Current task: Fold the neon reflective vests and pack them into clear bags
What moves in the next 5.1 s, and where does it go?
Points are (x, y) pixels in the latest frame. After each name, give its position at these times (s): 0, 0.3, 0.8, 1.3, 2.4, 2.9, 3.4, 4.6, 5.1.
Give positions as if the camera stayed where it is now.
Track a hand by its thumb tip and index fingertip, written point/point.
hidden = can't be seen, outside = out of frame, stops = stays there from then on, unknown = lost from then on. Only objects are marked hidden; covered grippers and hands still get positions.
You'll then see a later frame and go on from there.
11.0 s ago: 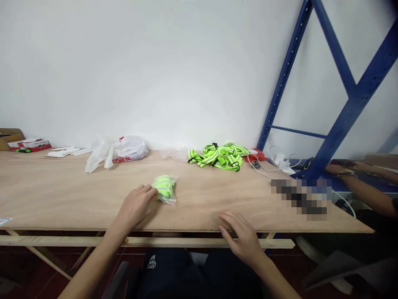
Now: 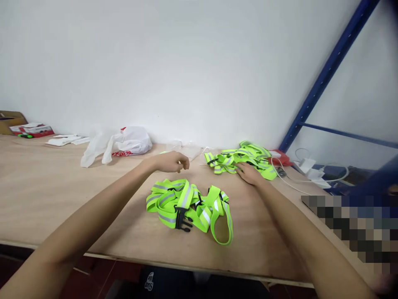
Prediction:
neon reflective strap vest: (188, 208) (188, 208) (188, 208) (188, 208) (196, 211) (198, 193) (195, 194) (205, 171) (201, 178)
left hand: (179, 169)/(186, 171) (197, 169)/(201, 170) (211, 167)/(210, 165) (209, 166)/(209, 164) (178, 200)/(185, 192) (121, 131)/(126, 136) unknown
right hand: (236, 168)/(233, 165) (238, 161)/(235, 160) (238, 156)/(237, 155) (213, 162)/(207, 159) (215, 206)/(206, 197) (258, 191)/(254, 190) (272, 182)/(262, 178) (285, 138)/(292, 139) (353, 161)/(321, 154)

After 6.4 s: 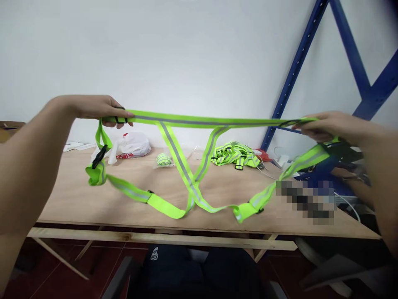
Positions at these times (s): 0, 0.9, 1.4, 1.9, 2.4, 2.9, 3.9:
neon reflective strap vest: (190, 170) (191, 188) (194, 190) (182, 181) (191, 191) (189, 191) (188, 187)
left hand: (137, 115)/(129, 122) (124, 195)/(128, 194) (193, 247)/(206, 221) (215, 194)/(214, 189) (203, 170)/(204, 170) (203, 172)/(200, 173) (174, 165)/(172, 163)

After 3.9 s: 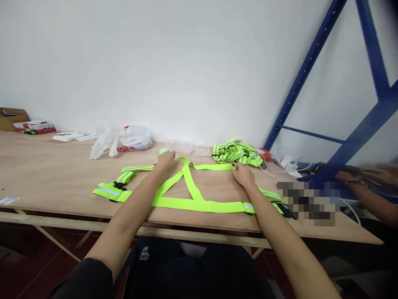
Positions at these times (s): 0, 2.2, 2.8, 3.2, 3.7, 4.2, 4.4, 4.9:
left hand: (175, 161)/(174, 158) (164, 148)/(161, 145) (138, 167)/(127, 168) (129, 183)/(116, 184) (127, 176)/(113, 178) (125, 168)/(118, 172) (113, 172)/(102, 177) (109, 182)/(96, 185)
right hand: (234, 169)/(235, 170) (232, 169)/(234, 173) (232, 168)/(233, 168) (214, 171)/(213, 167) (185, 230)/(179, 207) stops

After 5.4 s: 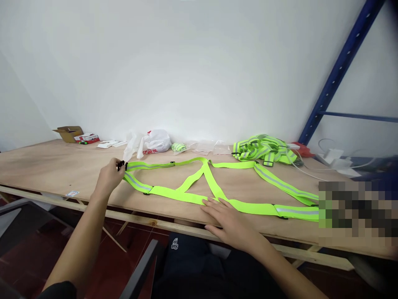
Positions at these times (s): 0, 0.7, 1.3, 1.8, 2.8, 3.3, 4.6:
left hand: (127, 162)/(125, 159) (196, 203)/(202, 194) (196, 204)/(201, 196) (196, 204)/(201, 195) (196, 204)/(201, 194) (197, 205)/(201, 196) (197, 208)/(196, 199)
right hand: (206, 227)/(199, 208) (205, 226)/(200, 209) (219, 216)/(215, 215) (252, 217)/(245, 215) (252, 218)/(245, 215) (253, 218)/(246, 215) (323, 213)/(326, 205)

